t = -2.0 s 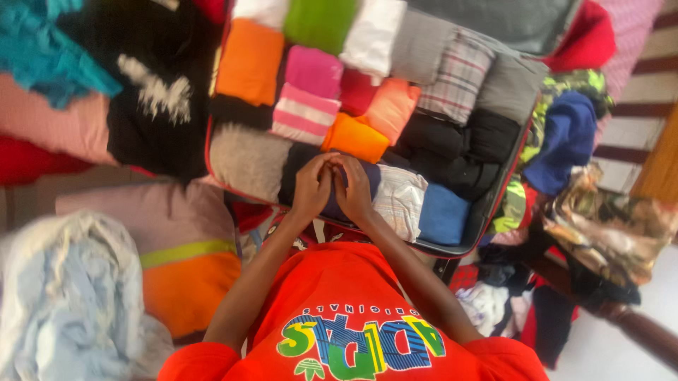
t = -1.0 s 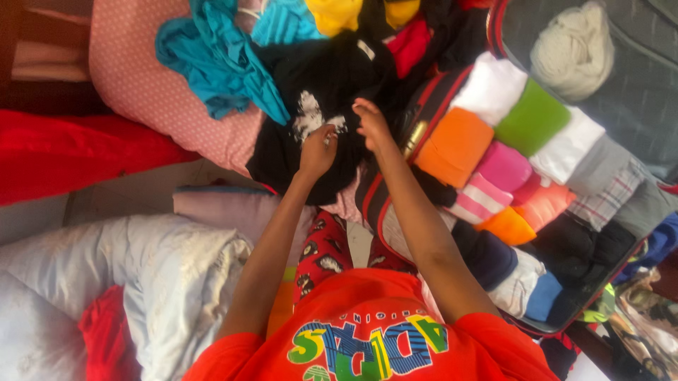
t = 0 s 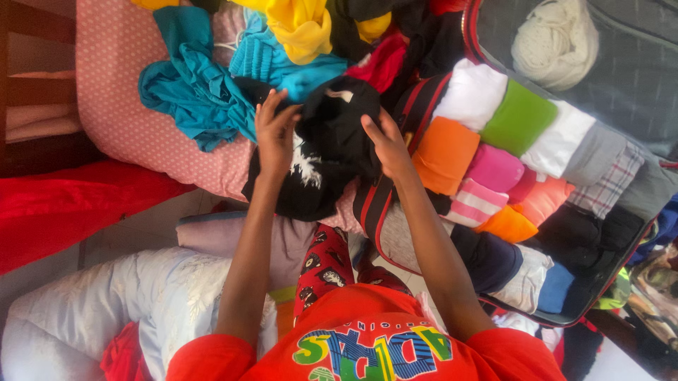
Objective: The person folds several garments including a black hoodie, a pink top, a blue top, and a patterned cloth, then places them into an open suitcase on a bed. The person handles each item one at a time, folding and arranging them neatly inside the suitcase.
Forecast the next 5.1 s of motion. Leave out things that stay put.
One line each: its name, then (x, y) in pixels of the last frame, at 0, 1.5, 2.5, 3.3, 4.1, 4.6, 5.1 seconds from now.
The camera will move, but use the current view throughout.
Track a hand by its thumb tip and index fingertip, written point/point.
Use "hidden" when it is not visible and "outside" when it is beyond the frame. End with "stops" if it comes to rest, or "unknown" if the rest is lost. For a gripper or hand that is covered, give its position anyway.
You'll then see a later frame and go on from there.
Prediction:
black shirt with white butterfly print: (318, 143) outside outside outside outside outside (554, 295)
left hand: (293, 118)/(296, 104) outside outside (517, 379)/(499, 344) outside (549, 374)/(534, 346) (495, 298)/(485, 283)
right hand: (366, 119)/(362, 102) outside outside outside outside outside (547, 293)/(554, 289)

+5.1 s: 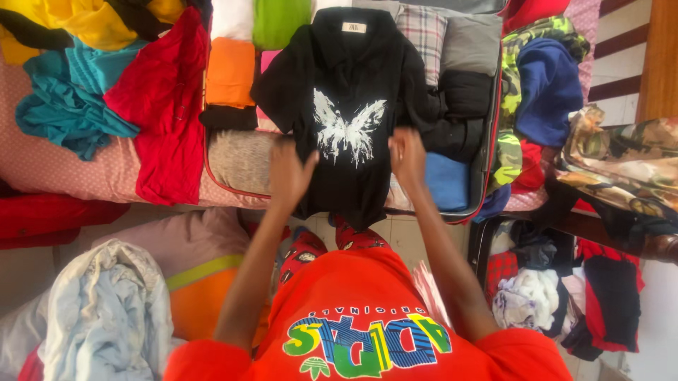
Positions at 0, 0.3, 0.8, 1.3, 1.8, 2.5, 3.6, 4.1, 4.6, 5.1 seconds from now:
black shirt with white butterfly print: (350, 116) (346, 119) (351, 134) (353, 126) (354, 74) (351, 90) (351, 67) (413, 106) (420, 123) (387, 102)
left hand: (319, 153)/(292, 137) (307, 197)/(294, 191) (280, 192)/(280, 188) (270, 176)/(278, 175) (270, 48)/(279, 56) (284, 161)/(283, 169) (356, 152)/(364, 147) (346, 103)/(363, 109) (323, 98)/(320, 78) (331, 125)/(317, 90)
right hand: (391, 140)/(397, 133) (372, 192)/(387, 185) (403, 198)/(398, 191) (418, 196)/(411, 206) (451, 70)/(431, 69) (420, 172)/(419, 175) (381, 141)/(388, 140) (470, 115)/(473, 96) (523, 95)/(489, 63) (481, 63)/(435, 40)

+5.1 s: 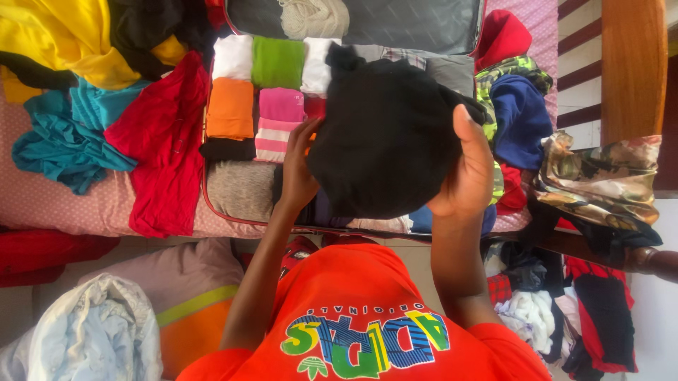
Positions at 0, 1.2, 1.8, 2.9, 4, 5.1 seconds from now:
black shirt with white butterfly print: (383, 138) (349, 141) (330, 164) (327, 177) (329, 183) (374, 183)
left hand: (331, 157)/(317, 126) (274, 171)/(289, 152) (278, 177)/(260, 160) (252, 173)/(258, 166) (244, 173)/(263, 169) (338, 196)/(345, 174)
right hand: (465, 109)/(425, 91) (444, 141)/(449, 143) (344, 146)/(355, 131) (311, 192)/(306, 180) (310, 181)/(315, 175) (344, 196)/(342, 194)

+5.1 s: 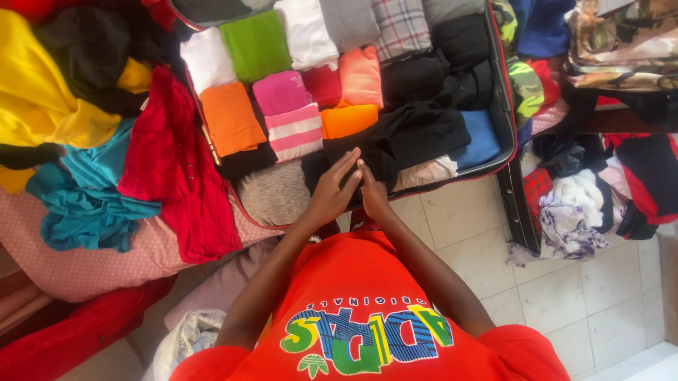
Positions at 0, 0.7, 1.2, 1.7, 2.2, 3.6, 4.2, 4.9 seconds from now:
black shirt with white butterfly print: (392, 143) (408, 133) (413, 124) (427, 125) (426, 124) (404, 119) (408, 111) (400, 89)
left hand: (360, 175)/(359, 149) (345, 162)/(365, 144) (355, 153)/(335, 127) (403, 121)/(394, 100) (402, 120)/(379, 118) (403, 121)/(400, 120) (406, 126)/(398, 121) (393, 95)/(371, 73)
right hand: (363, 165)/(359, 160) (361, 186)/(382, 145) (356, 168)/(379, 138) (397, 153)/(398, 142) (391, 161)/(410, 137) (421, 137)/(413, 138) (402, 104)/(403, 92) (387, 119)/(366, 101)

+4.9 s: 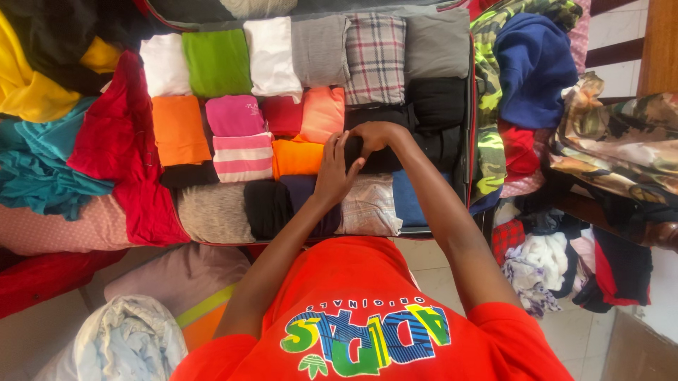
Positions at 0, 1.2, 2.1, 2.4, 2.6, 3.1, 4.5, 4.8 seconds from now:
pinkish-red top: (119, 148) (119, 148) (119, 148) (119, 148) (119, 148) (119, 148) (127, 175) (107, 241)
left hand: (362, 158)/(346, 132) (378, 133)/(366, 126) (393, 136)/(396, 116) (390, 135)/(391, 115) (379, 135)/(375, 117) (291, 174)/(294, 164) (125, 160)/(132, 150) (116, 251)/(124, 227)
right hand: (362, 168)/(348, 142) (392, 122)/(393, 127) (397, 123)/(400, 111) (399, 124)/(405, 112) (383, 144)/(390, 126) (301, 177)/(296, 167) (115, 174)/(102, 148) (108, 207)/(105, 200)

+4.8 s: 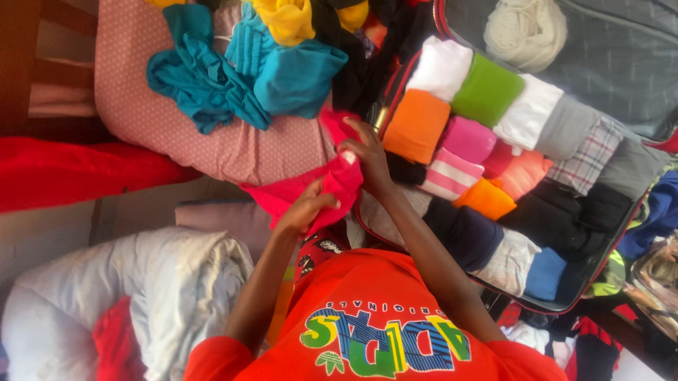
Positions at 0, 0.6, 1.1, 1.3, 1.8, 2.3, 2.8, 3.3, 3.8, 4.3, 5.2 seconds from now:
pinkish-red top: (316, 185) (387, 337) (410, 343) (409, 354) (415, 359) outside outside outside outside outside outside
left hand: (337, 203)/(347, 183) (365, 369)/(375, 329) (356, 353)/(355, 334) (358, 372)/(360, 357) (376, 341)/(379, 336) outside outside (436, 379)/(437, 378) outside outside outside
right hand: (343, 157)/(345, 149) (408, 284)/(413, 280) (460, 342)/(462, 322) (453, 361)/(453, 340) (461, 353)/(457, 362) (444, 380)/(437, 371) outside outside outside outside outside

